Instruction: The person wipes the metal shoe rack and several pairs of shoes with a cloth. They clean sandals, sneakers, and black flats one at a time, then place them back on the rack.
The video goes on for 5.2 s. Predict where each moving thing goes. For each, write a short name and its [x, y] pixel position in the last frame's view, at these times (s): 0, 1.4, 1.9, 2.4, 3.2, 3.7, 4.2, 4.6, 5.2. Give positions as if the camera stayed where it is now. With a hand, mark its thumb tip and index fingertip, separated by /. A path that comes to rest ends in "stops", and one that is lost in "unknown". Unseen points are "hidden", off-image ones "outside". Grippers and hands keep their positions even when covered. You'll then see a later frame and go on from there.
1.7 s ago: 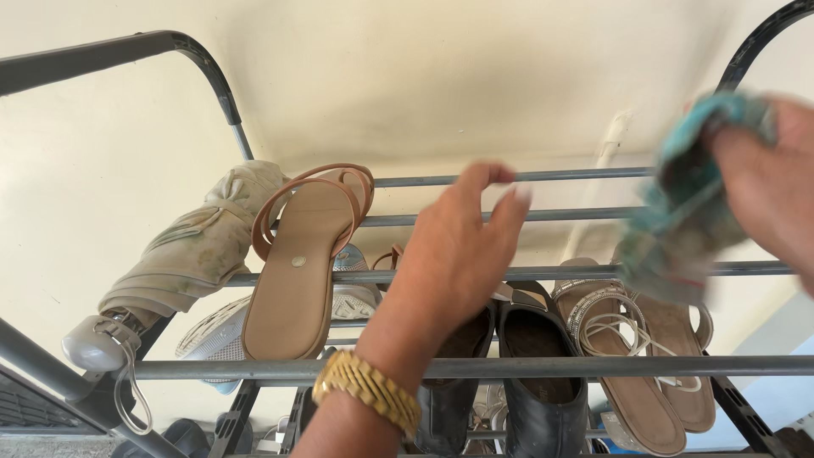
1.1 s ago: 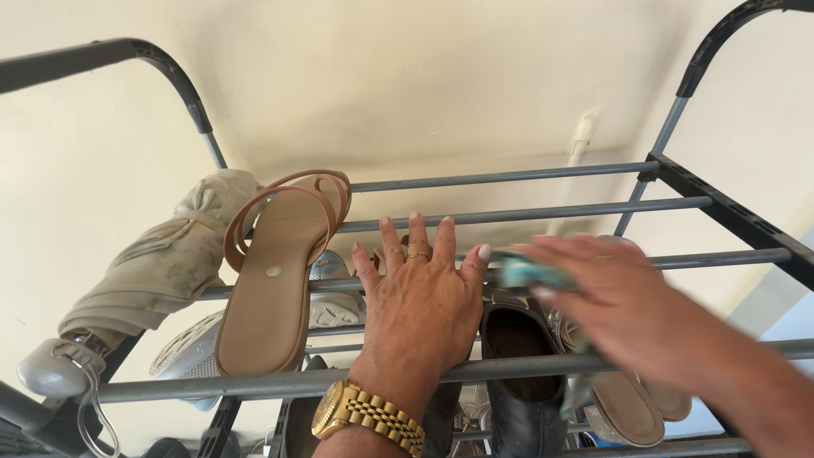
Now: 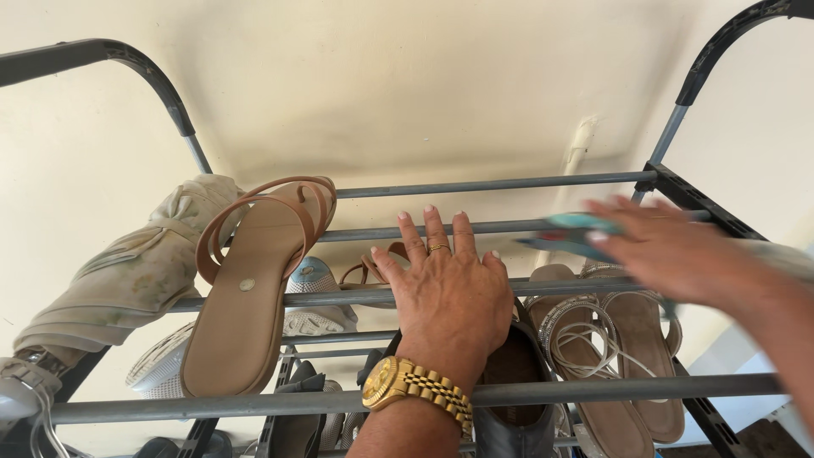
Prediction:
teal patterned cloth: [579, 235] [673, 217] [659, 218] [566, 222] [662, 122] outside outside outside [549, 332]
left hand: [487, 260]/[454, 213] [485, 266]/[461, 211] [483, 264]/[460, 210] [481, 262]/[456, 215] [486, 265]/[459, 217] outside/[745, 199] outside outside [511, 330]/[473, 272]
right hand: [585, 237]/[572, 204] [647, 178]/[669, 187] [650, 172]/[652, 158] [540, 189]/[532, 179] [706, 61]/[691, 85] outside outside outside [575, 333]/[530, 280]

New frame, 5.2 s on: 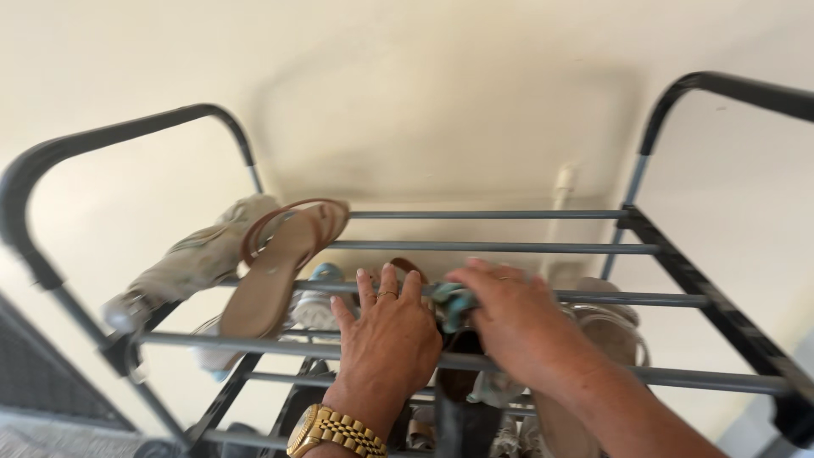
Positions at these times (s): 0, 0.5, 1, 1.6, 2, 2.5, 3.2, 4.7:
teal patterned cloth: [460, 318] [468, 326] [366, 328] [333, 234] [324, 264] [277, 270] [322, 219] [380, 230]
tan sandal with brown straps: [280, 267] [280, 267] [280, 267] [291, 254] [301, 266] [309, 234] [282, 222] [304, 246]
left hand: [424, 309]/[411, 271] [341, 310]/[326, 276] [255, 298]/[226, 262] [299, 285]/[254, 239] [304, 269]/[282, 217] [255, 220]/[294, 220] [240, 213]/[287, 210] [288, 245]/[320, 214]
right hand: [476, 318]/[454, 280] [469, 314]/[444, 277] [369, 306]/[334, 277] [332, 200]/[321, 192] [335, 247]/[314, 202] [281, 262]/[275, 222] [331, 196]/[316, 169] [340, 158]/[359, 165]

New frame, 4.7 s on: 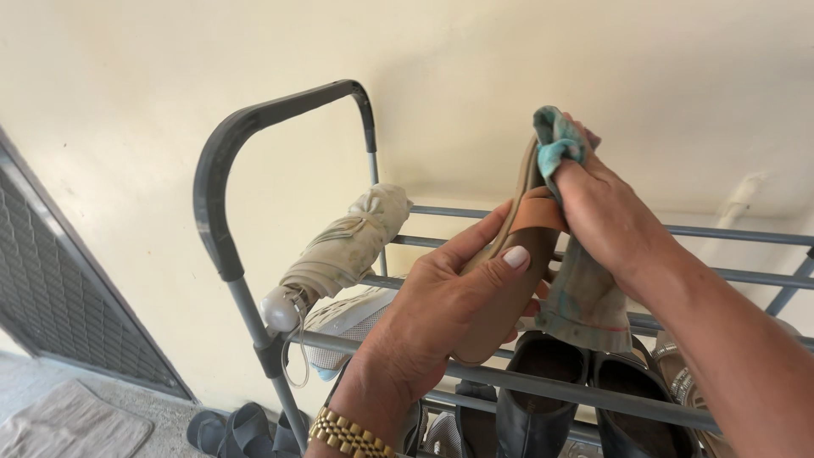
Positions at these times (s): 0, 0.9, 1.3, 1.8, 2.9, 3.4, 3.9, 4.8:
teal patterned cloth: [575, 235] [579, 237] [606, 251] [527, 265] [565, 336] [620, 346] [654, 235] [367, 266]
tan sandal with brown straps: [515, 248] [504, 239] [488, 226] [498, 205] [527, 247] [536, 251] [500, 215] [500, 215]
folded cream umbrella: [341, 251] [341, 251] [341, 251] [341, 251] [341, 251] [341, 251] [341, 251] [387, 219]
left hand: [523, 248]/[518, 208] [483, 240]/[485, 204] [454, 214]/[473, 192] [472, 194]/[486, 176] [506, 227]/[506, 229] [516, 251]/[493, 234] [527, 254]/[515, 228] [357, 272]/[355, 272]
right hand: [554, 143]/[545, 153] [586, 162]/[563, 175] [642, 175]/[609, 172] [508, 205]/[498, 180] [578, 349]/[555, 308] [630, 336]/[598, 315] [707, 165]/[678, 155] [345, 195]/[328, 203]

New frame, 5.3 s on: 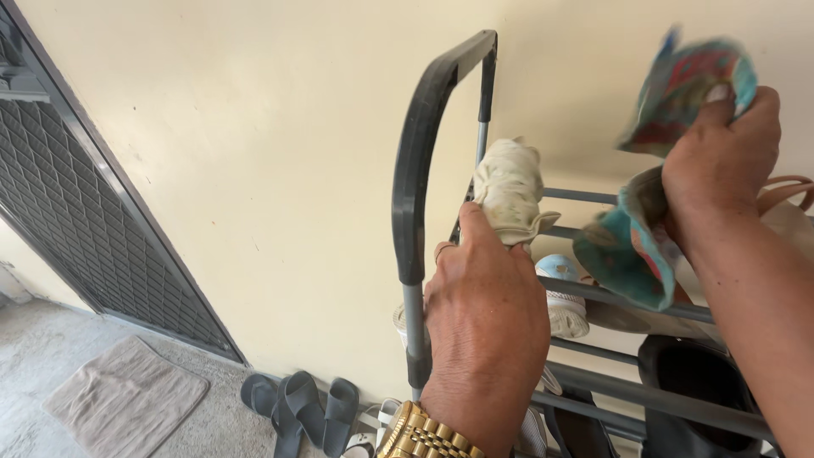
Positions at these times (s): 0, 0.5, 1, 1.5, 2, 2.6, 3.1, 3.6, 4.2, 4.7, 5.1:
teal patterned cloth: [655, 172] [558, 281] [644, 286] [732, 167] [468, 64] [486, 92] [492, 68] [495, 72] [404, 299] [407, 317] [522, 305]
folded cream umbrella: [506, 216] [491, 194] [537, 197] [620, 213] [590, 227] stops
left hand: [522, 249]/[483, 231] [503, 222]/[461, 188] [548, 230]/[509, 196] [680, 282]/[627, 243] [460, 191]/[483, 156] [421, 152]/[465, 129] [412, 156]/[434, 124] [376, 151]/[427, 114] [363, 190]/[429, 223] [351, 249]/[437, 268] [359, 297]/[418, 290]
right hand: [710, 87]/[705, 97] [501, 222]/[491, 216] [635, 247]/[585, 234] [790, 67]/[744, 55] [471, 77]/[425, 52] [501, 101]/[449, 84] [498, 21]/[485, 31] [498, 75]/[465, 64] [390, 314]/[423, 240] [400, 350]/[412, 280] [545, 328]/[530, 246]

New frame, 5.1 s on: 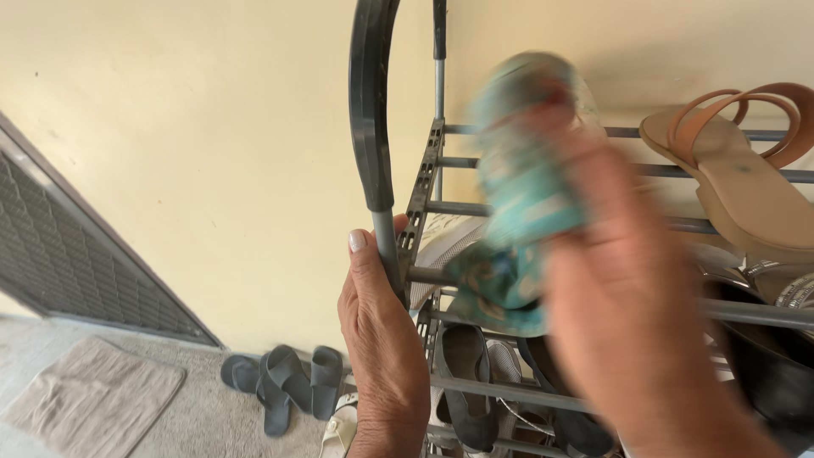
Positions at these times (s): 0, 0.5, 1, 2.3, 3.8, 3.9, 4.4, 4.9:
teal patterned cloth: [521, 204] [505, 262] [747, 320] [529, 143] outside outside outside outside
tan sandal with brown straps: [738, 176] [738, 176] [738, 176] [532, 147] [585, 155] stops
folded cream umbrella: [588, 114] [588, 114] [588, 114] [455, 129] [498, 143] stops
black block-heel shoe with gold buckle: [763, 363] [763, 363] [763, 363] [763, 363] [763, 363] [763, 363] outside outside
left hand: [349, 234]/[407, 226] [422, 299]/[367, 267] [668, 266]/[594, 196] [466, 210]/[448, 163] [683, 356]/[683, 341] [685, 364]/[683, 337] [724, 358]/[703, 329] [712, 423]/[660, 383]
right hand: [546, 223]/[522, 139] [558, 354]/[500, 295] outside/[801, 326] [533, 189]/[525, 150] outside outside outside outside

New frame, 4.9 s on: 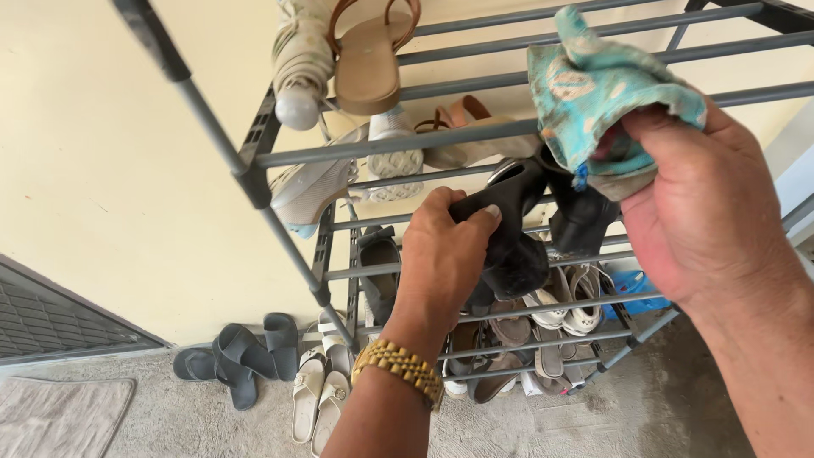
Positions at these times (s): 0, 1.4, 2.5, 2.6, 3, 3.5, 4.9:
teal patterned cloth: [604, 108] [522, 195] [655, 201] [655, 204] [589, 183] [492, 174] [325, 273]
black block-heel shoe with gold buckle: [506, 229] [515, 270] [580, 258] [576, 264] [549, 319] [564, 351] [403, 332]
left hand: [491, 213]/[472, 207] [489, 259]/[478, 266] [551, 270]/[523, 253] [418, 232]/[486, 225] [543, 340]/[557, 296] [575, 376]/[506, 281] [297, 349]/[365, 337]
right hand: [627, 113]/[603, 90] [545, 191]/[506, 163] [670, 134]/[666, 123] [666, 141]/[660, 118] [593, 160]/[580, 131] [510, 207]/[500, 156] [374, 331]/[381, 305]

